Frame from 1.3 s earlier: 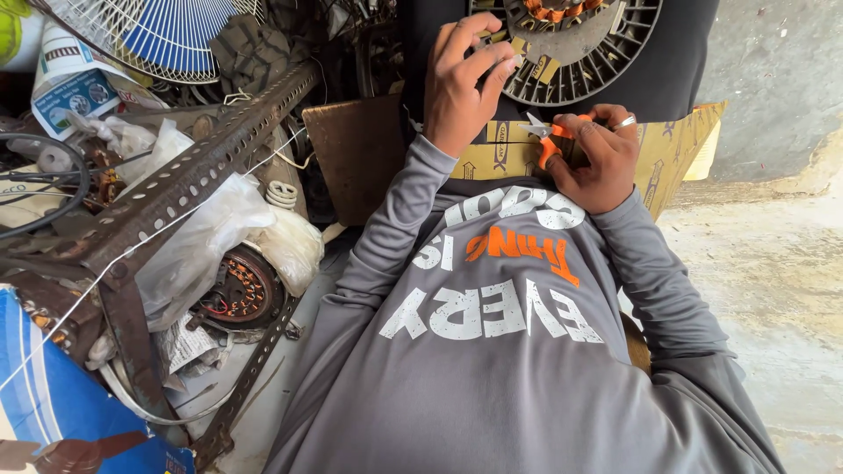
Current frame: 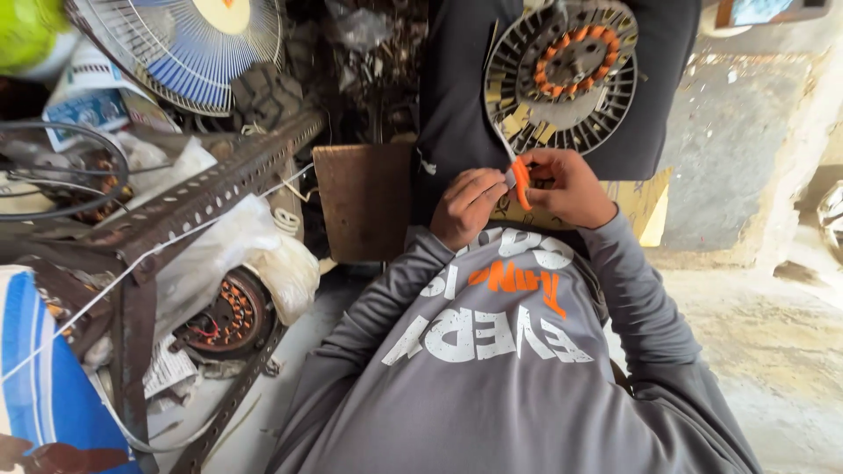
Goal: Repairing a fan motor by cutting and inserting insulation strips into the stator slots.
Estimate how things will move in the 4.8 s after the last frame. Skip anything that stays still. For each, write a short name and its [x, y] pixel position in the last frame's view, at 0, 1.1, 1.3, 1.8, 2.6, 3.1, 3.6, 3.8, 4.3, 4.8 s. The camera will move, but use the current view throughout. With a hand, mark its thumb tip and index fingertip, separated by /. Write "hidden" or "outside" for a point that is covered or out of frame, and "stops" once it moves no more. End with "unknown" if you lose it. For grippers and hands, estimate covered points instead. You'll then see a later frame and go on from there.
orange-handled scissors: [518, 174] [515, 179] [524, 176] [533, 180] [528, 183] [525, 185] [529, 186] [531, 186] [528, 189] [586, 199]
tan printed insulation sheet: [623, 207] [608, 209] [607, 208] [608, 204] [605, 210] [603, 210] [606, 209] [612, 206] [611, 210] [550, 204]
small white insulation strip: [508, 178] [500, 186] [508, 189] [507, 190] [503, 190] [504, 186] [504, 193] [505, 194] [501, 198] [500, 185]
left hand: [497, 191]/[502, 181] [499, 186]/[494, 160] [503, 185]/[494, 158] [503, 185]/[489, 151] [501, 186]/[492, 151] [504, 183]/[494, 149] [503, 188]/[496, 156] [504, 190]/[497, 158] [501, 194]/[494, 159] [500, 180]/[493, 152]
right hand: [522, 191]/[511, 173] [511, 195]/[510, 171] [517, 196]/[517, 169] [524, 199]/[526, 177] [519, 197]/[523, 177] [515, 201]/[519, 183] [518, 201]/[523, 183] [521, 204]/[525, 183] [523, 204]/[525, 186] [566, 206]/[599, 174]

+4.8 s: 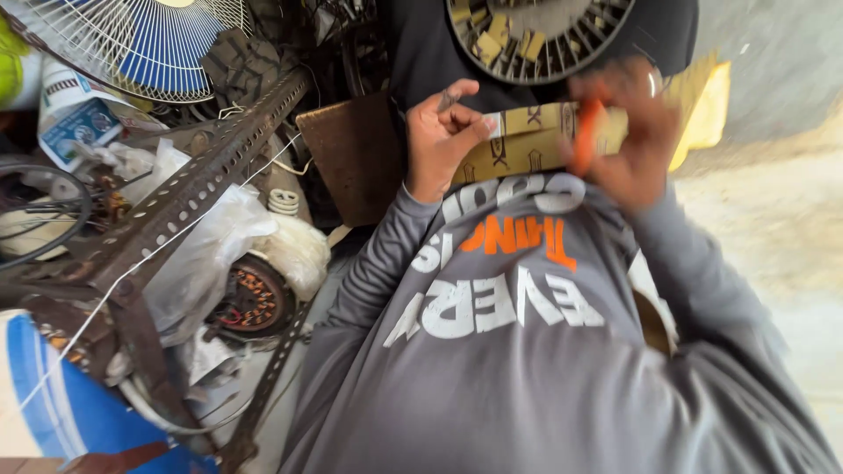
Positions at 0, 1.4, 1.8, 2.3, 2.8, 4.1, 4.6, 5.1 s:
orange-handled scissors: [585, 129] [511, 171] [511, 172] [512, 176] [508, 170] [618, 109] hidden hidden
tan printed insulation sheet: [553, 138] [589, 111] [590, 113] [591, 117] [591, 118] [557, 108] hidden hidden
left hand: [491, 120]/[480, 88] [487, 117]/[475, 91] [488, 117]/[474, 92] [488, 120]/[476, 94] [488, 121]/[476, 99] [462, 125]/[459, 117] [320, 298]/[272, 350] [199, 352]/[141, 410]
right hand: [561, 143]/[598, 94] [504, 193]/[489, 186] [504, 194]/[489, 186] [505, 196]/[493, 189] [502, 191]/[492, 190] [614, 118]/[641, 80] unknown

